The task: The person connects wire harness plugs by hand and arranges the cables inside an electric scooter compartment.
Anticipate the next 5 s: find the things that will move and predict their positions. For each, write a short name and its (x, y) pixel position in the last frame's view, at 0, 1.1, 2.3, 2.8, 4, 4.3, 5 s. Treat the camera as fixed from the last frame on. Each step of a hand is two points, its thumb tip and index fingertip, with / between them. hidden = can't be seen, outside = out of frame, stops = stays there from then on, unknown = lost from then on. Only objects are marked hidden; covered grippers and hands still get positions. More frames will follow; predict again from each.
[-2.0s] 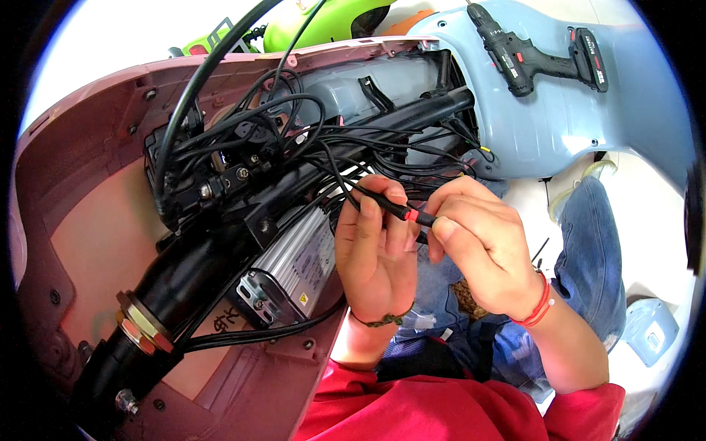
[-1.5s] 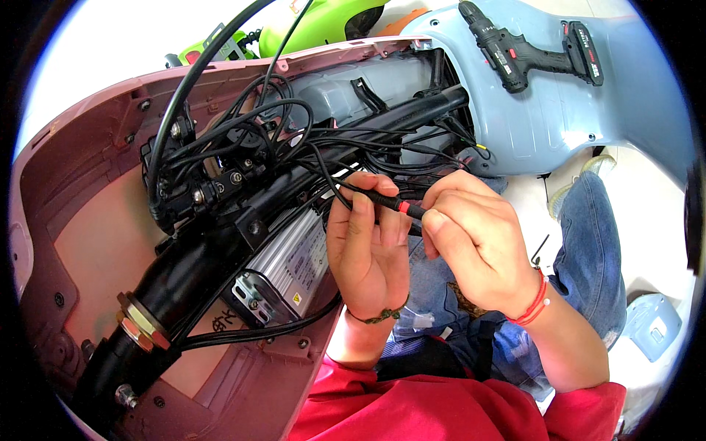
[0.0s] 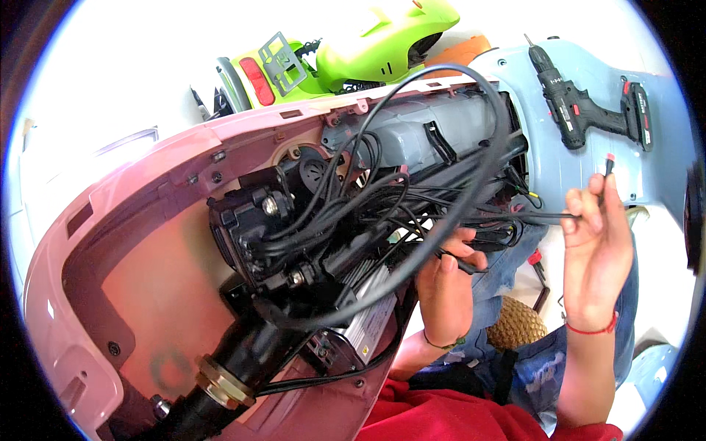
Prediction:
left hand: (443, 257)/(462, 248) (454, 263)/(476, 260) (455, 260)/(469, 249) (457, 255)/(470, 251) (475, 260)/(456, 246) (461, 258)/(451, 214) (437, 246)/(460, 238)
right hand: (614, 184)/(591, 188) (448, 190)/(443, 180) (351, 204)/(354, 205) (354, 196)/(351, 192) (402, 204)/(399, 195) (406, 201)/(407, 193) (473, 196)/(464, 195)

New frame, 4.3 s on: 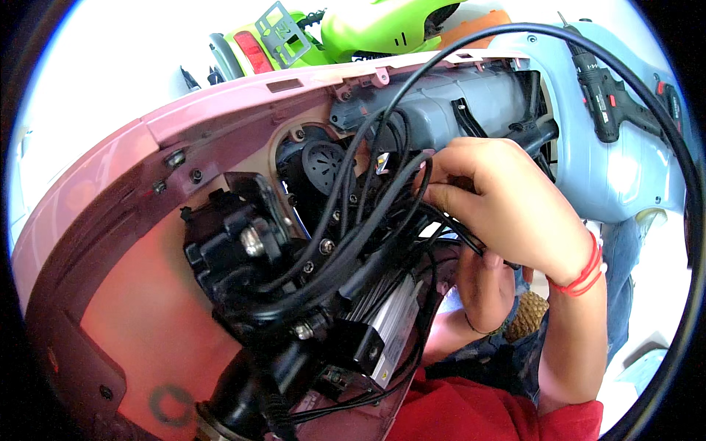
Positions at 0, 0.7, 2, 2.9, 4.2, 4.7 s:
black cable with black connector: (510, 263) (494, 270) (509, 266) (494, 234) (508, 241) (503, 260)
left hand: (495, 265)/(486, 213) (470, 251)/(493, 240) (486, 253)/(500, 238) (464, 232)/(479, 217) (469, 231)/(484, 207) (469, 228)/(464, 196)
right hand: (435, 196)/(435, 186) (520, 198)/(506, 194) (532, 195)/(525, 183) (508, 243)/(497, 195) (500, 184)/(497, 167) (431, 199)/(419, 192)

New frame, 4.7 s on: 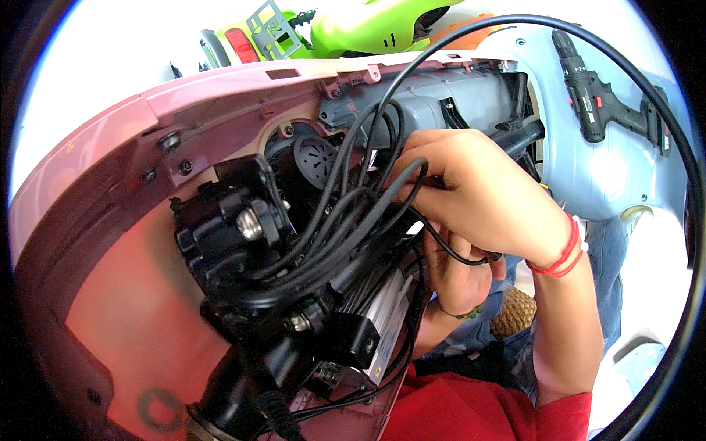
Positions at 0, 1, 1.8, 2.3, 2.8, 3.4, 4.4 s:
black cable with black connector: (492, 255) (484, 254) (485, 253) (489, 248) (489, 246) hidden (485, 279)
left hand: (458, 224)/(453, 193) (458, 232)/(468, 201) (457, 236)/(474, 215) (458, 229)/(476, 213) (455, 225)/(475, 197) (465, 242)/(491, 206) (441, 218)/(469, 228)
right hand: (421, 195)/(408, 189) (381, 191)/(372, 184) (388, 202)/(406, 197) (409, 191)/(420, 203) (412, 206)/(403, 186) (422, 205)/(425, 185) (511, 308)/(514, 298)

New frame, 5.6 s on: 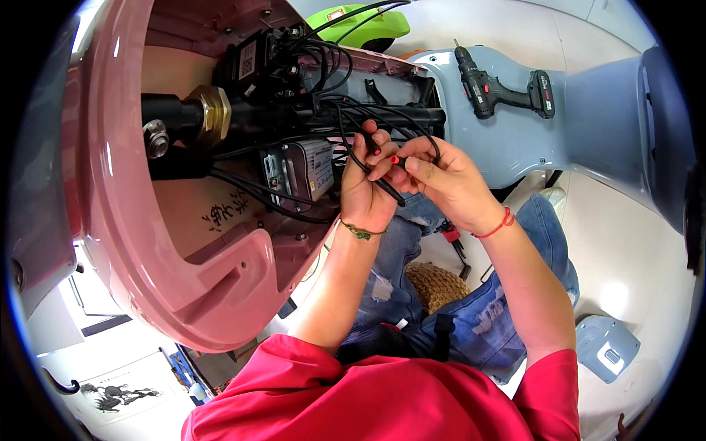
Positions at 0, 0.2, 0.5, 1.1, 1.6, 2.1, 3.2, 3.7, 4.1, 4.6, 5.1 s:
black cable with red-tipped plug: (402, 162) (398, 161) (397, 157) (406, 150) (408, 148) (406, 147) (403, 152) (406, 149) (406, 150) (404, 148) (422, 124)
black cable with red-lined socket: (371, 144) (372, 145) (379, 147) (389, 142) (392, 140) (391, 140) (388, 144) (390, 142) (391, 143) (392, 142) (408, 120)
black cable with black connector: (393, 194) (393, 193) (398, 191) (404, 183) (405, 181) (404, 179) (402, 182) (406, 178) (405, 179) (402, 181) (409, 162)
left hand: (351, 135)/(368, 127) (354, 137)/(370, 130) (358, 136)/(372, 130) (371, 135)/(381, 130) (373, 132)/(383, 129) (374, 131)/(384, 129) (367, 137)/(378, 127) (371, 134)/(381, 130) (374, 134)/(385, 132) (373, 131)/(386, 133) (375, 147)/(390, 134)
right hand: (412, 159)/(397, 156) (410, 160)/(397, 158) (405, 165)/(405, 154) (412, 157)/(416, 150) (414, 155)/(417, 149) (413, 153)/(414, 152) (410, 158)/(406, 148) (412, 159)/(415, 149) (412, 157)/(414, 153) (408, 151)/(409, 151) (427, 121)/(424, 123)

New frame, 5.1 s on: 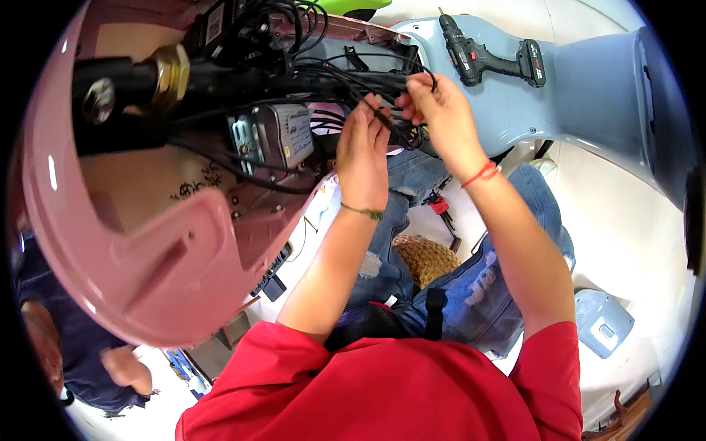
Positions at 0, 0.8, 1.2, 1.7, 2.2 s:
left hand: (356, 113)/(371, 99) (355, 237)/(346, 214) (357, 232)/(341, 207) (352, 242)/(345, 223) (319, 281)/(323, 273)
right hand: (411, 84)/(408, 87) (478, 179)/(480, 170) (475, 209)/(476, 201) stops

